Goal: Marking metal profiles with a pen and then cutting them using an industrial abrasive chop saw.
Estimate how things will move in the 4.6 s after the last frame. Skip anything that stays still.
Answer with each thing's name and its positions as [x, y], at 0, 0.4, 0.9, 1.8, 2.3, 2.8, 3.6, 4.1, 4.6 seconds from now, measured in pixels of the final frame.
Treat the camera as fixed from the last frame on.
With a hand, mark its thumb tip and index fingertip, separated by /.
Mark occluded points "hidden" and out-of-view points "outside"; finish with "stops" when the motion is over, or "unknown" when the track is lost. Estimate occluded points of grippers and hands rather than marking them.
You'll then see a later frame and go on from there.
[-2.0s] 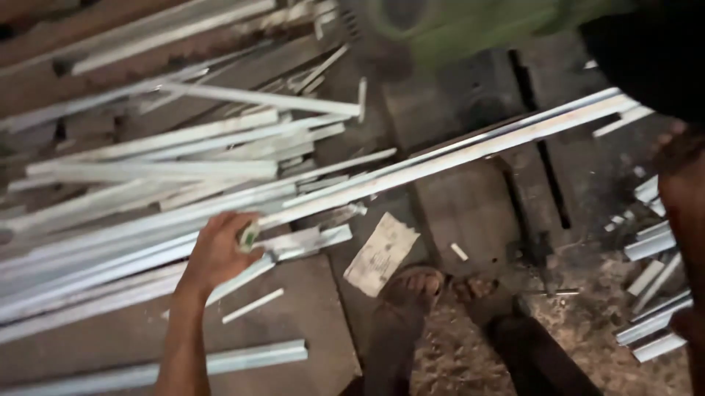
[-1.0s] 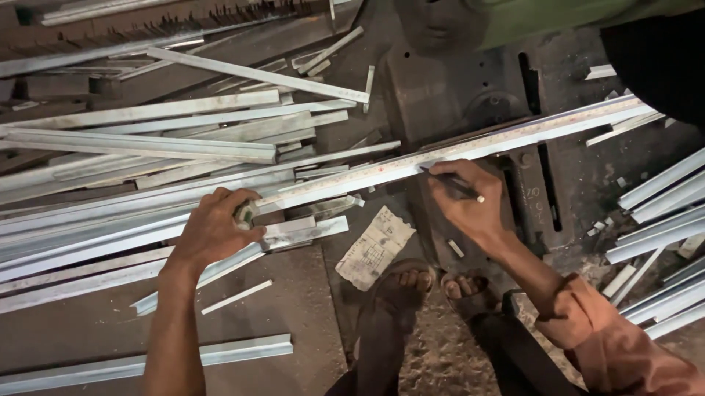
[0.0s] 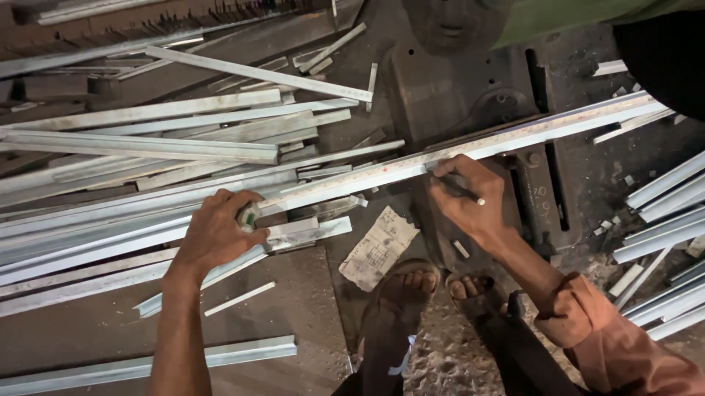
small tape measure: [248, 217] [252, 220] [260, 228] [258, 231] [287, 280] [318, 286] [319, 273] stops
dark marking pen: [457, 186] [475, 203] [487, 212] stops
long silver metal profile: [317, 192] [317, 192] [317, 192] [317, 192] [317, 192] [317, 192] [317, 192] [322, 189] [344, 164]
left hand: [265, 237]/[258, 206] [264, 243]/[258, 209] [270, 241]/[261, 207] [269, 245]/[260, 209] [301, 287]/[292, 244] [340, 300]/[329, 256] [303, 264]/[268, 235] [214, 224]/[198, 206] [272, 189]/[258, 172]
right hand: [434, 177]/[438, 167] [452, 219]/[461, 207] [474, 238]/[502, 205] [524, 233]/[540, 199] outside/[689, 182] unknown

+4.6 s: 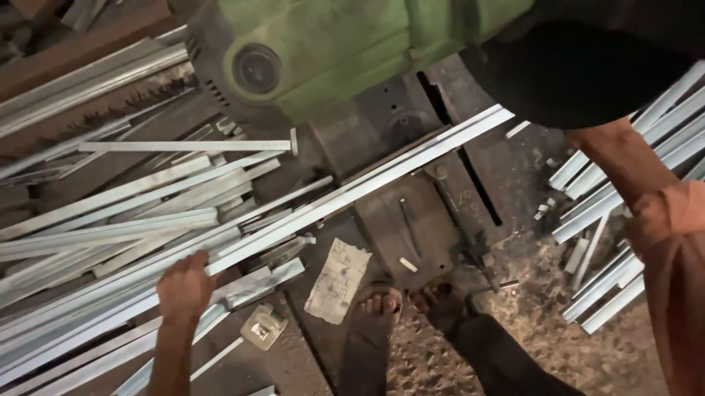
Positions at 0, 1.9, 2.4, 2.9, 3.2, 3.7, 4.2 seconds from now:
green abrasive chop saw: [413, 38] hidden [537, 51] [539, 67] [539, 64] [545, 61] [536, 80]
left hand: [221, 272]/[203, 259] [299, 218]/[275, 216] [303, 212]/[282, 208] stops

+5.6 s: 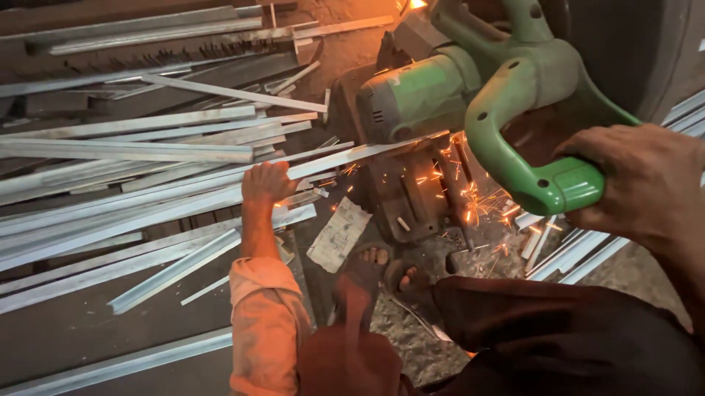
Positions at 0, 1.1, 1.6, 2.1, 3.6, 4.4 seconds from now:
green abrasive chop saw: [523, 88] [536, 82] [533, 83] [530, 80] [525, 95] [523, 105]
right hand: [556, 193]/[563, 153] [562, 190]/[564, 159] [562, 191]/[565, 160] [553, 193]/[561, 157] [550, 200]/[551, 171] [545, 208]/[543, 181]

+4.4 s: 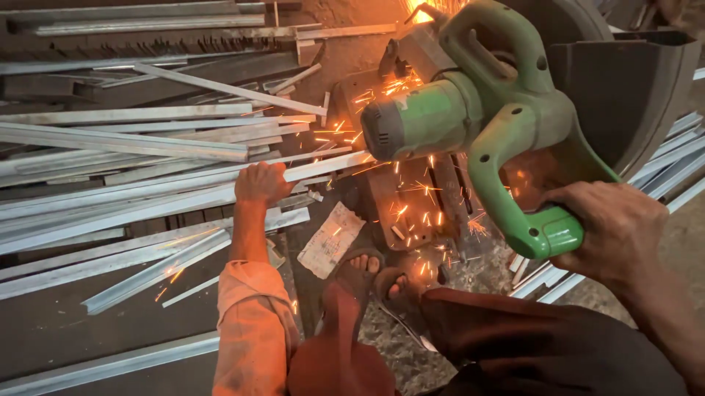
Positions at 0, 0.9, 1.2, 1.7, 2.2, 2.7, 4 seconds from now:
green abrasive chop saw: [529, 123] [524, 124] [522, 124] [522, 126] [516, 134] [507, 131] [515, 89]
left hand: [301, 178]/[280, 177] [303, 180]/[280, 178] [301, 179]/[279, 178] [290, 183]/[281, 179] [297, 186]/[280, 183] [292, 185]/[277, 185] [346, 144]/[324, 97]
right hand: [545, 226]/[545, 200] [535, 225]/[540, 202] [540, 229]/[540, 202] [537, 234]/[541, 206] [533, 239]/[538, 209] [523, 242]/[526, 205] [548, 127]/[545, 84]

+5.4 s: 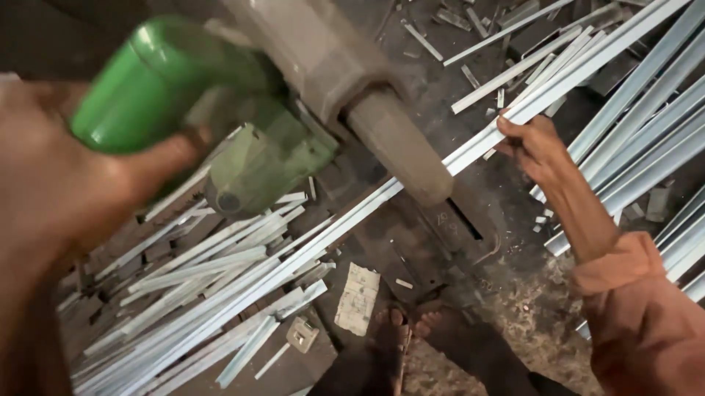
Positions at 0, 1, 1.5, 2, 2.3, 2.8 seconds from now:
shorter silver metal profile: [573, 73] [518, 84] [499, 92] [503, 92] [499, 92] [557, 97]
green abrasive chop saw: [281, 99] [282, 107] [284, 98] [295, 93] [290, 90] [221, 99]
left hand: [194, 138]/[142, 112] [223, 171]/[190, 147] [220, 168]/[184, 142] [225, 160]/[189, 143] [224, 156]/[186, 145] [119, 106]/[106, 97]
right hand: [499, 122]/[500, 114] [459, 108]/[458, 109] [451, 114]/[456, 114] [454, 109]/[460, 111] [454, 113]/[459, 114] [475, 152]/[473, 148]

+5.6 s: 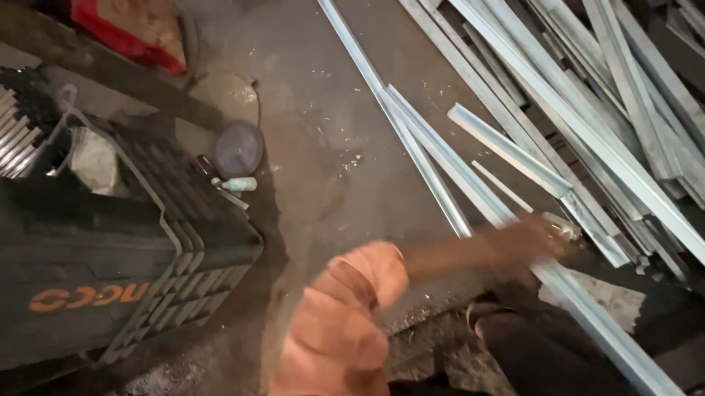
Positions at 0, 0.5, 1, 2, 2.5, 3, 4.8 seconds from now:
long silver metal profile: [584, 132] [584, 132] [584, 132] [577, 161] [541, 163] [650, 233] [670, 244]
shorter silver metal profile: [540, 262] [544, 183] [410, 102] outside outside outside hidden
left hand: [528, 258]/[564, 247] [590, 229]/[617, 213] [420, 130]/[441, 119] [550, 142]/[570, 117] [510, 107]/[519, 107] [638, 241]/[690, 219] [545, 123]/[565, 108]

